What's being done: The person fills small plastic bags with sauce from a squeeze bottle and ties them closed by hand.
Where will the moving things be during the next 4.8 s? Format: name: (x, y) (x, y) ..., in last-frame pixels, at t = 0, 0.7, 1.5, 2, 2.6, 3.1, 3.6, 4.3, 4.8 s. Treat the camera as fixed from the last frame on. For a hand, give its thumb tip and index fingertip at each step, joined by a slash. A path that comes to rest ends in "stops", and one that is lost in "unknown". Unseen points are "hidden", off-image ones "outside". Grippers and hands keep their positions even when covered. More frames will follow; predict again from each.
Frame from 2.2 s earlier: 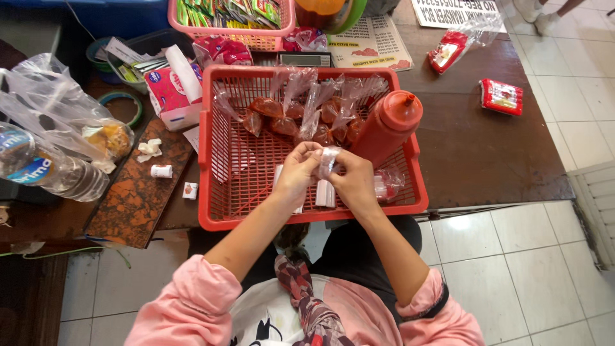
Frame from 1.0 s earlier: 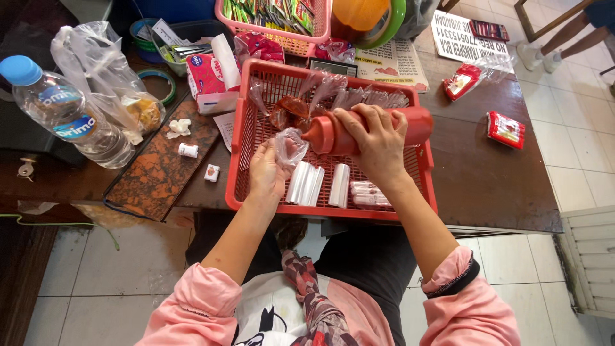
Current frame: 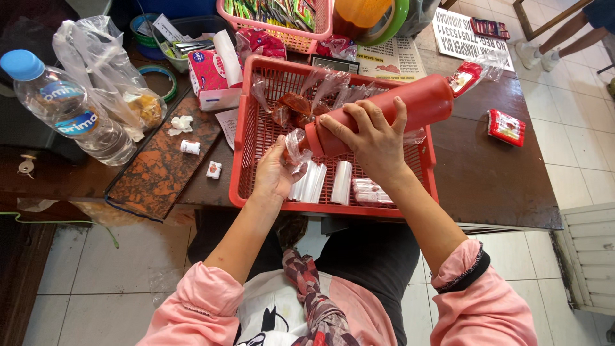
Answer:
red squeeze bottle: (378, 115) (378, 127) (389, 131) (381, 131) (412, 135) stops
small clear plastic bag: (296, 151) (299, 153) (306, 154) (316, 152) (338, 152) (344, 148) (341, 146) (328, 139) (314, 152)
left hand: (283, 135)/(284, 144) (286, 135)/(286, 144) (293, 137)/(296, 138) (300, 135)/(306, 137) (331, 152)/(325, 139) (341, 143)/(331, 138) (342, 153)/(339, 137) (314, 150)/(319, 133) (309, 130)/(311, 124)
right hand: (346, 128)/(328, 117) (353, 136)/(337, 119) (364, 141)/(348, 121) (364, 151)/(386, 108) (398, 145)/(456, 124) (357, 158)/(351, 155) (352, 139)/(352, 134) (342, 130)/(337, 126) (331, 150)/(325, 135)

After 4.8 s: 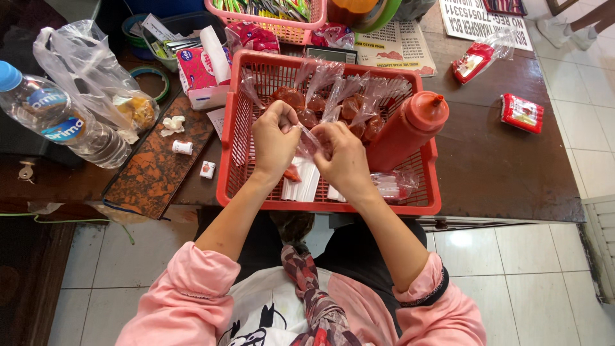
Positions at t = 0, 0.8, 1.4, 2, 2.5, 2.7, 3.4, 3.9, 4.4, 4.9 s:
small clear plastic bag: (302, 152) (316, 153) (315, 151) (299, 148) (301, 173) (301, 148) (308, 142) (299, 142) (311, 159) (318, 164)
left hand: (297, 129)/(298, 123) (338, 163)/(343, 169) (324, 147)/(310, 177) (288, 148)/(285, 142) (305, 179)/(304, 172) (305, 144)/(303, 134) (309, 133)/(308, 125) (298, 126)/(301, 132) (310, 149)/(314, 145) (318, 161)/(317, 158)
right hand: (319, 149)/(311, 134) (311, 107)/(314, 113) (345, 100)/(344, 117) (299, 159)/(304, 157) (298, 144)/(315, 163) (305, 126)/(309, 148) (312, 140)/(314, 137) (302, 147)/(303, 138) (315, 133)/(311, 155) (349, 128)/(339, 150)

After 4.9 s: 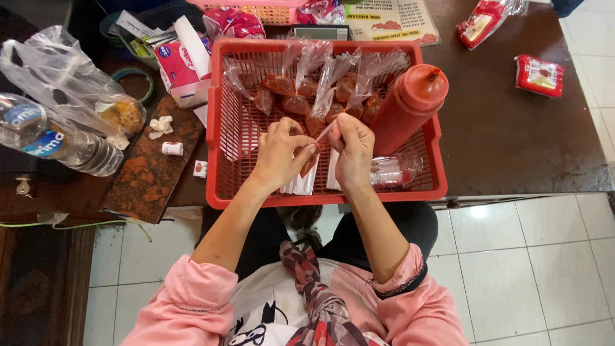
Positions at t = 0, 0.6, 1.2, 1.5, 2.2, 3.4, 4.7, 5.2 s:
small clear plastic bag: (311, 154) (302, 129) (346, 105) hidden hidden hidden hidden hidden
small clear plastic bag: hidden hidden hidden hidden (314, 133) (306, 100) (280, 79) (310, 97)
left hand: (312, 150)/(311, 146) (300, 123)/(301, 119) (284, 120)/(284, 110) (285, 119)/(287, 113) (327, 140)/(323, 121) (252, 77)/(275, 84) (248, 67)/(240, 74) (308, 103)/(297, 115)
right hand: (340, 112)/(331, 137) (291, 152)/(292, 110) (340, 92)/(348, 67) (332, 101)/(340, 88) (312, 142)/(312, 136) (346, 86)/(356, 86) (332, 89)/(356, 60) (314, 102)/(317, 99)

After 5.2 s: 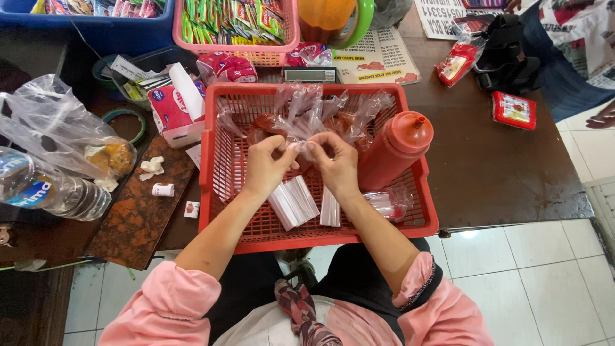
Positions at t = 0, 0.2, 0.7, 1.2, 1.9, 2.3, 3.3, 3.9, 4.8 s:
small clear plastic bag: (300, 140) (297, 140) (304, 142) (295, 139) (308, 149) (293, 147) (294, 143) (302, 147) (280, 141)
left hand: (298, 146)/(288, 158) (289, 150)/(283, 150) (299, 165)/(294, 161) (281, 158)/(282, 146) (301, 163)/(299, 139) (276, 150)/(277, 132) (275, 148)/(272, 122) (282, 139)/(280, 125) (261, 144)/(258, 122)
right hand: (304, 145)/(307, 142) (305, 147)/(308, 143) (323, 152)/(324, 145) (310, 151)/(315, 135) (311, 150)/(321, 138) (305, 154)/(310, 136) (309, 150)/(316, 135) (321, 134)/(315, 129) (299, 157)/(305, 147)

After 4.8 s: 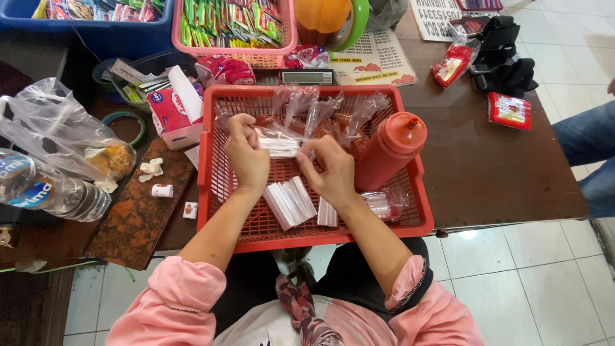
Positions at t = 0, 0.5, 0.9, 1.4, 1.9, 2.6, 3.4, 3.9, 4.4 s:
red squeeze bottle: (389, 151) (389, 151) (389, 151) (389, 151) (389, 151) (363, 144) (347, 131) (352, 130) (353, 139)
small clear plastic bag: (278, 142) (303, 137) (300, 149) (306, 162) (333, 173) (283, 161) (272, 160) (277, 164) (276, 167)
left hand: (260, 145)/(256, 123) (290, 148)/(293, 133) (293, 141)/(289, 129) (305, 146)/(306, 139) (323, 156)/(326, 154) (267, 153)/(267, 153) (251, 150)/(256, 153) (256, 151)/(259, 155) (259, 151)/(261, 156)
right hand: (297, 157)/(303, 147) (308, 142)/(301, 138) (306, 152)/(305, 141) (304, 167)/(303, 166) (343, 182)/(347, 174) (341, 163)/(381, 120) (333, 155)/(308, 123) (327, 148)/(312, 125) (338, 146)/(314, 130)

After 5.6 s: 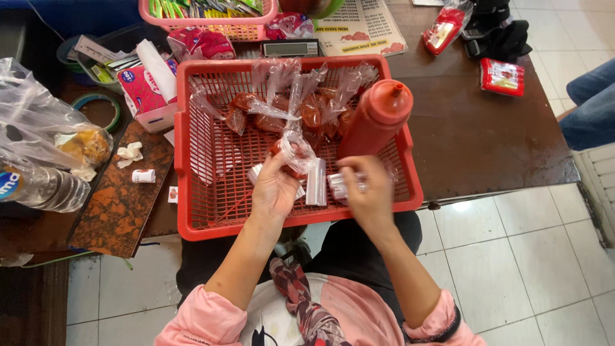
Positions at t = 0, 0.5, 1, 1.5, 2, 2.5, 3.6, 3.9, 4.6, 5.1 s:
small clear plastic bag: (295, 154) (289, 152) (292, 140) (276, 144) (275, 138) (275, 152) (264, 154) (274, 173) (270, 140) (277, 161)
left hand: (285, 152)/(281, 144) (287, 149)/(282, 137) (286, 144)/(279, 140) (259, 125)/(256, 127) (287, 116)/(270, 75) (292, 153)/(297, 184) (253, 129)/(250, 125) (259, 153)/(258, 150) (269, 130)/(278, 125) (280, 153)/(280, 153)
right hand: (346, 166)/(347, 160) (306, 157)/(295, 147) (300, 137)/(296, 128) (295, 135)/(293, 128) (280, 134)/(282, 129) (283, 85)/(303, 116) (258, 169)/(262, 175) (259, 164)/(264, 186) (267, 146)/(269, 143) (283, 153)/(281, 151)

